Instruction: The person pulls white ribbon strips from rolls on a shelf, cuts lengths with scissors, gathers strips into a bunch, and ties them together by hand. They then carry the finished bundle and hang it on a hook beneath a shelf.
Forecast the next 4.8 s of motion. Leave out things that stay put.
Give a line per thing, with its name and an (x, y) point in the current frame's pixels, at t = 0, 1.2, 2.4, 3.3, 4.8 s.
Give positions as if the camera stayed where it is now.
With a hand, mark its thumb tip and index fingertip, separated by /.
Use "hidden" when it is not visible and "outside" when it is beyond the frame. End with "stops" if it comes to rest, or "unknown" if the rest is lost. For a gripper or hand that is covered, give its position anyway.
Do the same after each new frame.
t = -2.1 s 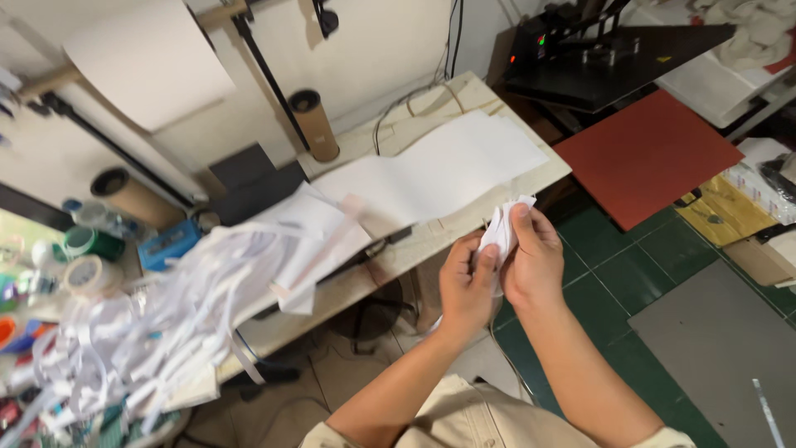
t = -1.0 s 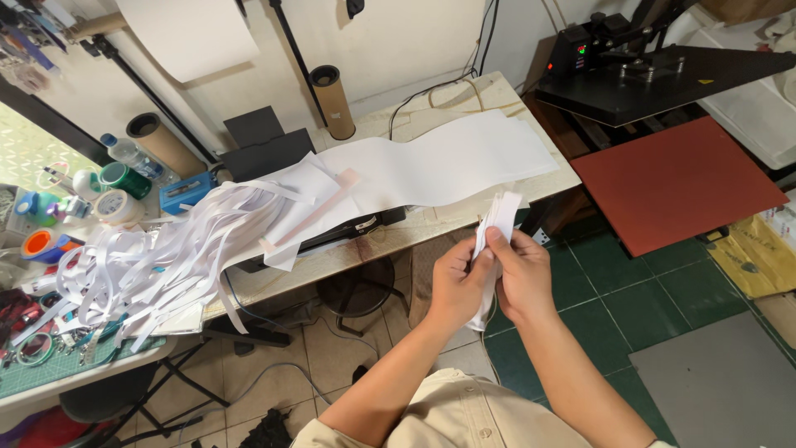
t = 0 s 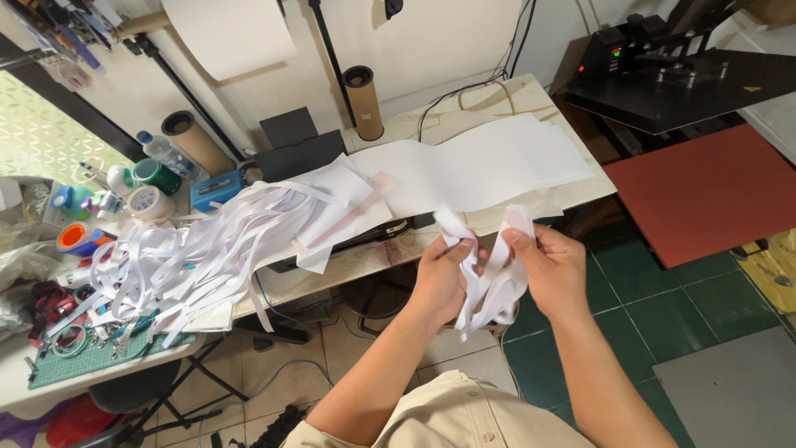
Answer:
bundle of white ribbon strips: (488, 276) (499, 278) (498, 269) (513, 271) (763, 260)
left hand: (468, 239)/(472, 232) (493, 236)/(498, 236) (505, 225)/(515, 223) (543, 240)/(537, 180) outside
right hand: (510, 235)/(505, 235) (509, 243)/(506, 236) (509, 243)/(541, 208) (521, 241)/(513, 242) (643, 377)/(644, 366)

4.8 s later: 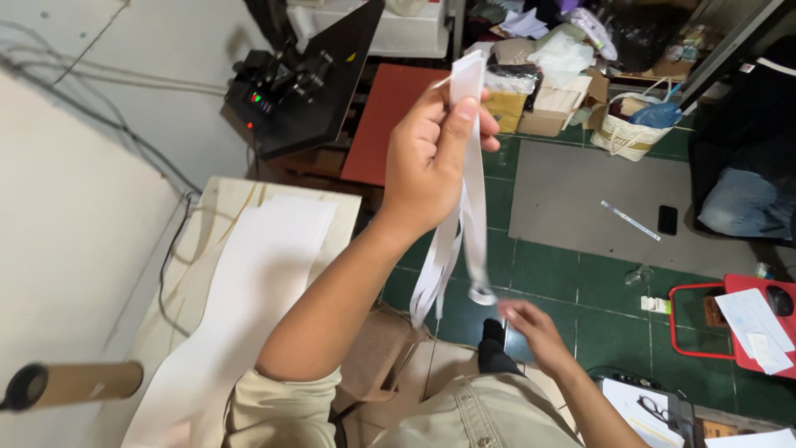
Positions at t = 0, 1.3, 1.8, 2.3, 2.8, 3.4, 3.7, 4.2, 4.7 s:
bundle of white ribbon strips: (463, 205) (291, 324) outside outside outside outside outside (511, 395) (599, 205)
left hand: (467, 105)/(486, 97) (57, 380)/(96, 368) outside outside outside outside outside (535, 326)/(543, 312) (638, 125)/(638, 118)
right hand: (507, 312)/(500, 299) (484, 236)/(484, 245) outside outside outside outside outside (523, 377)/(527, 319) (569, 216)/(559, 205)

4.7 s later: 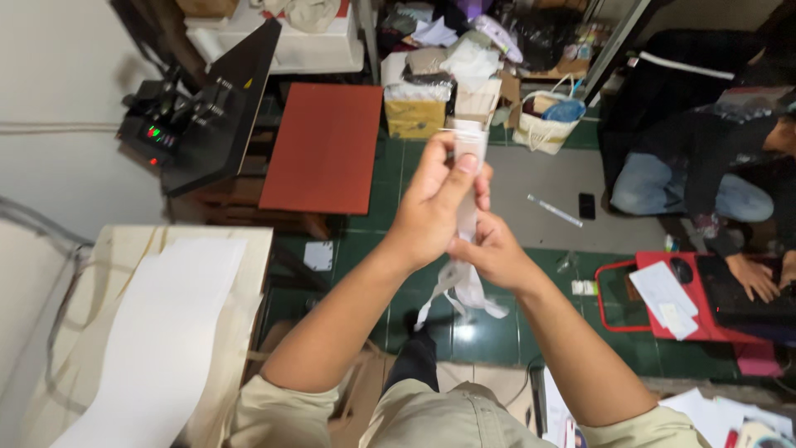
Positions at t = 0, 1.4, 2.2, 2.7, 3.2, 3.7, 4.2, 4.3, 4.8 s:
bundle of white ribbon strips: (465, 230) outside outside outside outside (400, 14) outside outside (387, 3)
left hand: (470, 157)/(474, 149) outside outside outside outside outside outside outside (395, 2)/(382, 4)
right hand: (451, 238)/(443, 227) outside outside outside outside (413, 30)/(417, 22) (450, 46)/(448, 56) (454, 52)/(451, 63) (435, 54)/(434, 60)

